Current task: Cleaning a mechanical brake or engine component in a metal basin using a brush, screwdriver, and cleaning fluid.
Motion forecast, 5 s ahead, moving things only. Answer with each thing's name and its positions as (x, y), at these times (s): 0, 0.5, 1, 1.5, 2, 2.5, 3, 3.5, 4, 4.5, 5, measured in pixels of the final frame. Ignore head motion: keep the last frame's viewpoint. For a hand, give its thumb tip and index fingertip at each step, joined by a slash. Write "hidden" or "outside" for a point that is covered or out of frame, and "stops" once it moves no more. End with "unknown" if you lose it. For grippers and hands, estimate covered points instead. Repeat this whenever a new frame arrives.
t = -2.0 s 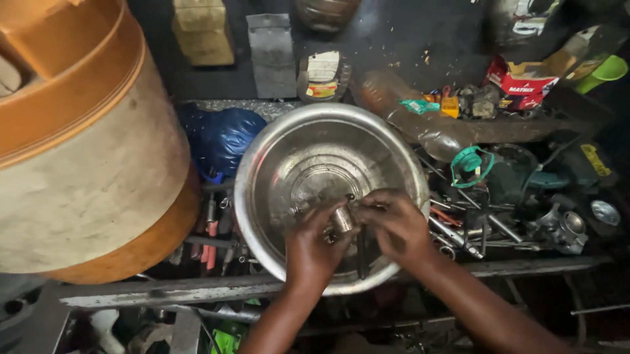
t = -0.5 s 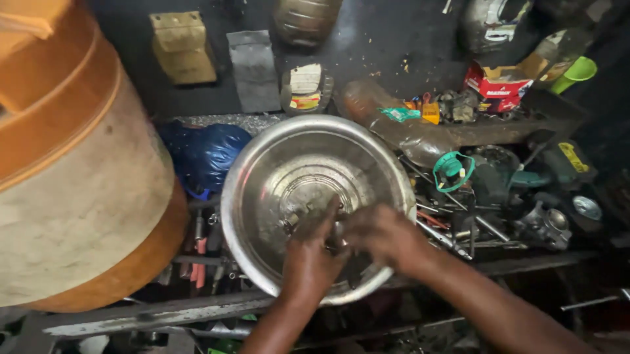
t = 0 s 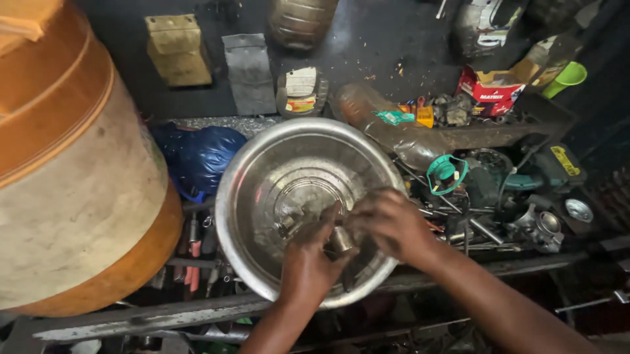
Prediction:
small shiny metal cylinder: (342, 239) (342, 236) (343, 235) (338, 242) (335, 241) (335, 244) (335, 245) (334, 246) (339, 243) (338, 249) (336, 251)
left hand: (355, 254)/(336, 201) (353, 254)/(338, 207) (354, 249)/(346, 208) (353, 252)/(342, 219) (351, 258)/(339, 224) (345, 259)/(342, 226) (347, 268)/(336, 226) (342, 260)/(339, 222) (352, 260)/(342, 224) (347, 269)/(343, 228) (346, 261)/(341, 229)
right hand: (364, 231)/(350, 222) (382, 197)/(375, 189) (365, 244)/(359, 231) (371, 253)/(352, 242) (365, 272)/(341, 267) (373, 258)/(352, 249) (372, 252)/(349, 235) (371, 269)/(352, 259) (375, 236)/(366, 234) (374, 248)/(356, 242) (362, 262)/(346, 250)

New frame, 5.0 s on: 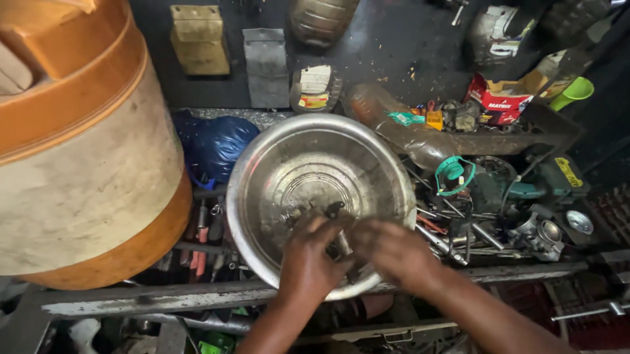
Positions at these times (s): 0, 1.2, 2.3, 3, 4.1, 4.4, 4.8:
small shiny metal cylinder: (342, 243) (345, 239) (323, 216) (305, 219) (348, 214) (347, 210) (352, 207)
large clear plastic bottle with green cap: (400, 128) (400, 128) (400, 128) (409, 119) (516, 82) (510, 82) (524, 82)
left hand: (351, 253)/(348, 221) (357, 251)/(354, 215) (322, 227)/(320, 192) (281, 203)/(307, 205) (337, 201)/(350, 193) (338, 199)/(348, 197) (342, 199)/(348, 194)
right hand: (366, 255)/(352, 243) (380, 265)/(365, 259) (363, 248)/(361, 223) (415, 146)/(432, 132) (424, 161)/(433, 146) (419, 160)/(429, 140) (442, 147)/(454, 128)

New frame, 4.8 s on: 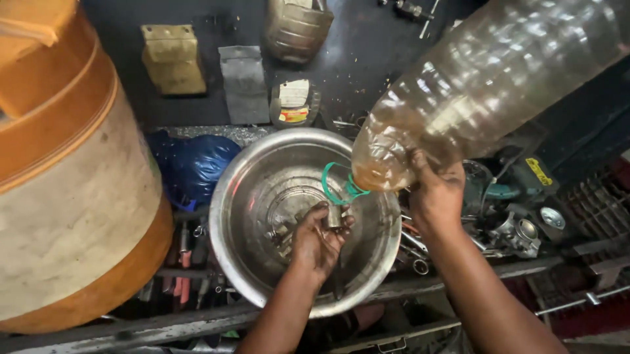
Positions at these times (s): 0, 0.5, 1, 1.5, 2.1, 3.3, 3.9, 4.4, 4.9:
small shiny metal cylinder: (334, 216) (320, 222) (324, 217) (335, 211) (327, 210) (333, 219) (329, 222) (327, 224) (334, 231)
large clear plastic bottle with green cap: (487, 90) (484, 95) (488, 93) (504, 92) (504, 97) (506, 97) (498, 114) (464, 145) (463, 165)
left hand: (323, 209)/(329, 204) (311, 195)/(328, 205) (305, 194)/(327, 203) (337, 218)/(333, 194) (315, 208)/(334, 200) (332, 213)/(332, 201) (310, 199)/(334, 205) (306, 196)/(340, 204) (323, 189)/(344, 227)
right hand: (416, 154)/(426, 136) (427, 147)/(441, 128) (434, 144)/(451, 123) (457, 140)/(472, 117) (450, 142)/(465, 121) (456, 140)/(468, 118) (452, 152)/(454, 144) (450, 167)/(436, 156) (467, 178)/(447, 169)

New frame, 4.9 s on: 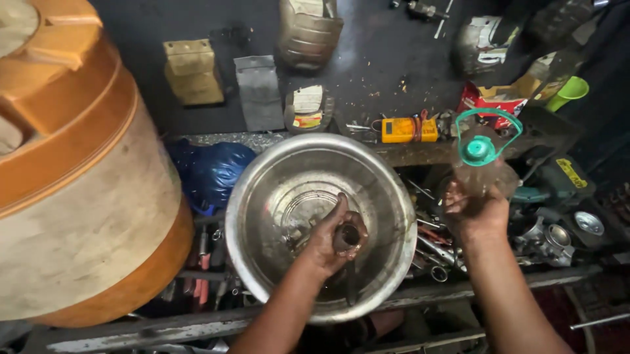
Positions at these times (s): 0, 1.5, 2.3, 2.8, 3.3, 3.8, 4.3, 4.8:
small shiny metal cylinder: (346, 237) (349, 217) (356, 222) (357, 217) (356, 216) (340, 224) (326, 232) (320, 229)
large clear plastic bottle with green cap: (484, 167) (569, 76) (520, 113) (519, 109) (510, 105) (506, 135) (469, 127) (423, 120)
left hand: (334, 195)/(356, 232) (346, 207)/(352, 199) (354, 218)/(352, 204) (376, 220)/(361, 200) (378, 227)/(361, 208) (363, 213)/(349, 201) (316, 217)/(328, 221) (304, 227)/(314, 224)
right hand: (489, 180)/(468, 171) (446, 153)/(457, 139) (458, 165)/(475, 148) (448, 171)/(457, 158) (444, 168)/(457, 154) (472, 173)/(474, 163) (467, 153)/(450, 153) (415, 139)/(401, 142)

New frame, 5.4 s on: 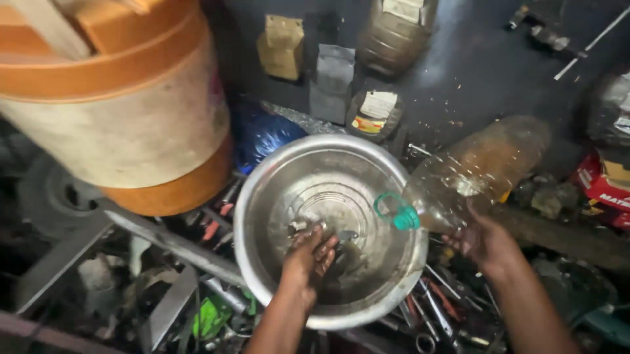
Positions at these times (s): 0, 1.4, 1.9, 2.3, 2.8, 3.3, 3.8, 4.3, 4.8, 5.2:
small shiny metal cylinder: (307, 234) hidden hidden (261, 241) (295, 236) (304, 236) hidden hidden hidden (274, 216)
large clear plastic bottle with green cap: (474, 172) (428, 180) stops
black-handled cleaning brush: (335, 270) (335, 270) (335, 270) (329, 267) (367, 246) (362, 235) (359, 240) (352, 252) (343, 270) (358, 263)
left hand: (316, 230)/(319, 226) (290, 226)/(299, 232) (305, 229)/(306, 227) (280, 242)/(269, 228) (306, 250)/(305, 225) (312, 249)/(316, 213) (314, 250)/(311, 226) (295, 252)/(305, 228) (301, 259)/(313, 239) (284, 222)/(274, 203)
right hand: (470, 204)/(453, 202) (470, 216)/(456, 214) (329, 282)/(329, 258) (322, 270)/(334, 263) (354, 241)/(350, 237) (343, 241)/(341, 228) (346, 252)/(343, 234) (374, 262)/(374, 248) (369, 287)/(367, 283) (368, 288)/(369, 264)

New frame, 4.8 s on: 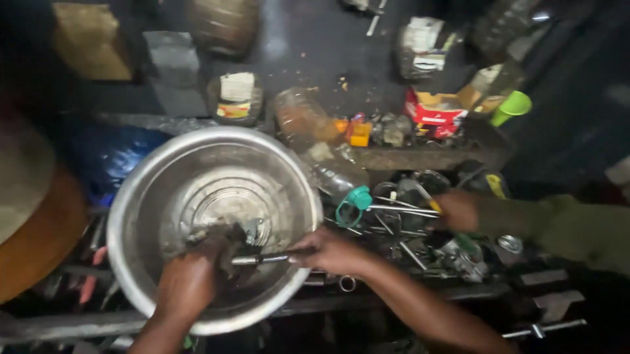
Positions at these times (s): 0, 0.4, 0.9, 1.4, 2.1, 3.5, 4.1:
small shiny metal cylinder: hidden (173, 238) (191, 244) hidden hidden hidden hidden
black-handled cleaning brush: (266, 259) (278, 245) (266, 261) (247, 241) (251, 241) (238, 243) (243, 257)
left hand: (221, 268)/(226, 244) (188, 240)/(167, 224) (188, 226)/(194, 224) (188, 204)/(209, 208) (186, 193)/(208, 200) (215, 194)/(213, 206) (201, 183)/(207, 205)
right hand: (294, 263)/(292, 260) (293, 264)/(287, 243) (267, 279)/(261, 263) (257, 262)/(259, 241) (275, 262)/(273, 249) (255, 269)/(242, 237) (262, 267)/(258, 264)

